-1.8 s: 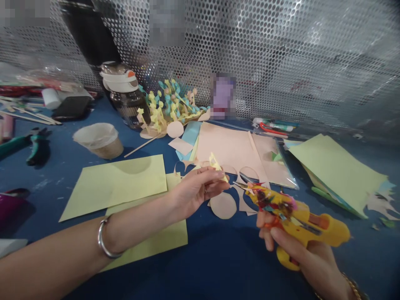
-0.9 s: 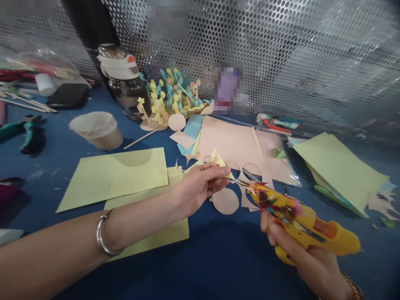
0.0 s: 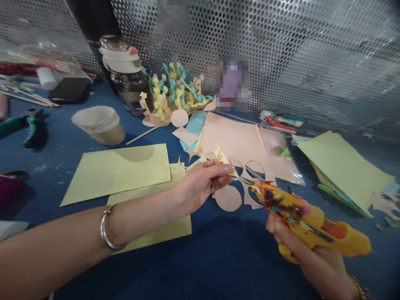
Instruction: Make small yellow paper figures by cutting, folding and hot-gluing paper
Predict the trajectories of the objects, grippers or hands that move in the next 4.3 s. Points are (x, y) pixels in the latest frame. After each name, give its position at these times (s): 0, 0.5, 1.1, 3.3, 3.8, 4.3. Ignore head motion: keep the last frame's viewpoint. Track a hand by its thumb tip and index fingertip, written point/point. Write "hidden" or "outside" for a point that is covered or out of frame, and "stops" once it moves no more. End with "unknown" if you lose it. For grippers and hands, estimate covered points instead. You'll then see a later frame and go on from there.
right hand: (270, 227)/(266, 222) (271, 228)/(266, 221) (272, 227)/(267, 218) (269, 236)/(265, 222) unknown

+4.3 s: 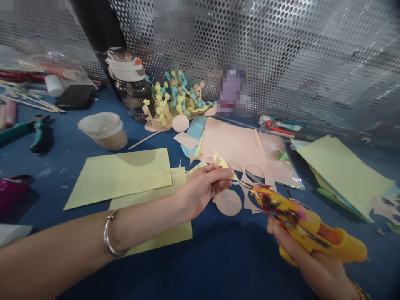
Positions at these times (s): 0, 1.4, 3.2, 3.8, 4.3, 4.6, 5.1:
yellow hot glue gun: (306, 227) (307, 231) (309, 228) (308, 222) (308, 224) (306, 227) (315, 200)
left hand: (235, 169)/(226, 175) (235, 170)/(228, 175) (236, 173)/(231, 174) (237, 174)/(233, 172) (238, 173)/(232, 173) (235, 170)/(229, 173) (238, 172)/(235, 170)
right hand: (270, 237)/(265, 223) (274, 234)/(267, 210) (276, 230)/(269, 222) (276, 224)/(276, 229) (275, 229)/(270, 226) (274, 231)/(266, 224) (286, 204)/(284, 209)

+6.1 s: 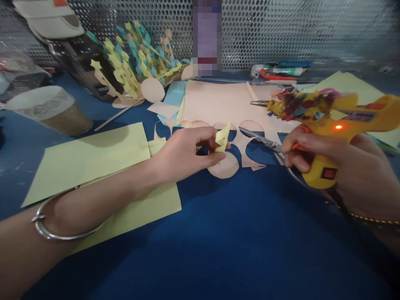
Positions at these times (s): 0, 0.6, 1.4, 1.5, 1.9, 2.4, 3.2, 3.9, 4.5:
yellow hot glue gun: (331, 125) (331, 125) (331, 125) (331, 125) (332, 123) (332, 127) (321, 139) (318, 142) (395, 122)
small yellow paper figure: (223, 139) (225, 142) (225, 143) (225, 143) (224, 142) (225, 144) (227, 155) (226, 159) (229, 159)
left hand: (223, 155)/(221, 152) (223, 156)/(223, 152) (222, 156)/(222, 153) (222, 156)/(222, 154) (222, 157)/(220, 155) (222, 160)/(219, 159) (226, 170)/(218, 169) (225, 173)/(213, 171) (226, 173)/(212, 174)
right hand: (293, 135)/(293, 152) (293, 135)/(293, 152) (292, 135)/(294, 152) (292, 135)/(294, 152) (294, 134)/(293, 151) (295, 138)/(292, 154) (287, 152)/(290, 162) (282, 156)/(281, 156) (349, 135)/(316, 146)

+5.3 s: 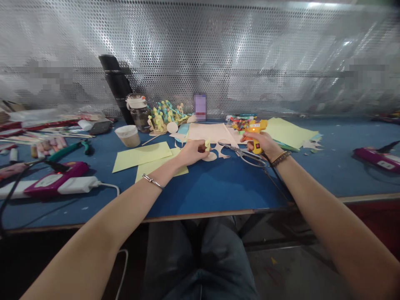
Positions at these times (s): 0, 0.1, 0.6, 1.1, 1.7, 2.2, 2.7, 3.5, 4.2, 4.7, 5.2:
yellow hot glue gun: (253, 129) (254, 129) (253, 129) (253, 130) (253, 130) (253, 129) (255, 128) (276, 150) (294, 169) stops
left hand: (208, 153)/(203, 154) (208, 153)/(202, 154) (208, 155)/(210, 154) (208, 155)/(205, 155) (210, 152)/(209, 150) (210, 151)/(206, 152) (210, 151)/(205, 152) (209, 151)/(203, 152) (209, 152)/(208, 150) (210, 153)/(209, 140) (201, 150)/(205, 141)

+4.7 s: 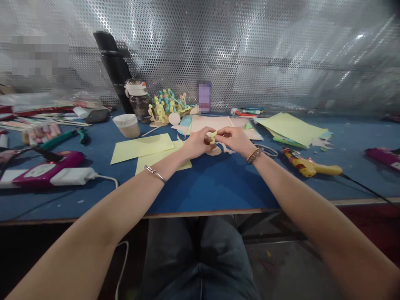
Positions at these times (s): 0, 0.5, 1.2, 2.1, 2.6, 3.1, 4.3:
left hand: (215, 147)/(215, 133) (205, 143)/(210, 134) (207, 144)/(211, 136) (211, 147)/(212, 135) (214, 146)/(213, 133) (202, 137)/(207, 131) (214, 148)/(215, 129)

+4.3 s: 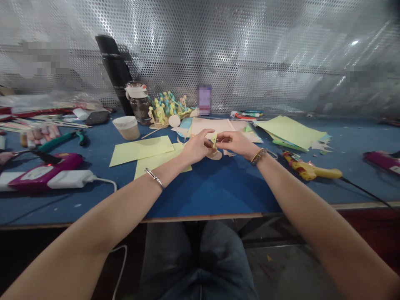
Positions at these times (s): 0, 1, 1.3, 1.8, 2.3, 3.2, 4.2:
left hand: (215, 150)/(215, 132) (215, 150)/(217, 133) (215, 151)/(217, 134) (211, 153)/(215, 133) (200, 148)/(212, 130) (199, 147)/(211, 141) (198, 150)/(210, 152)

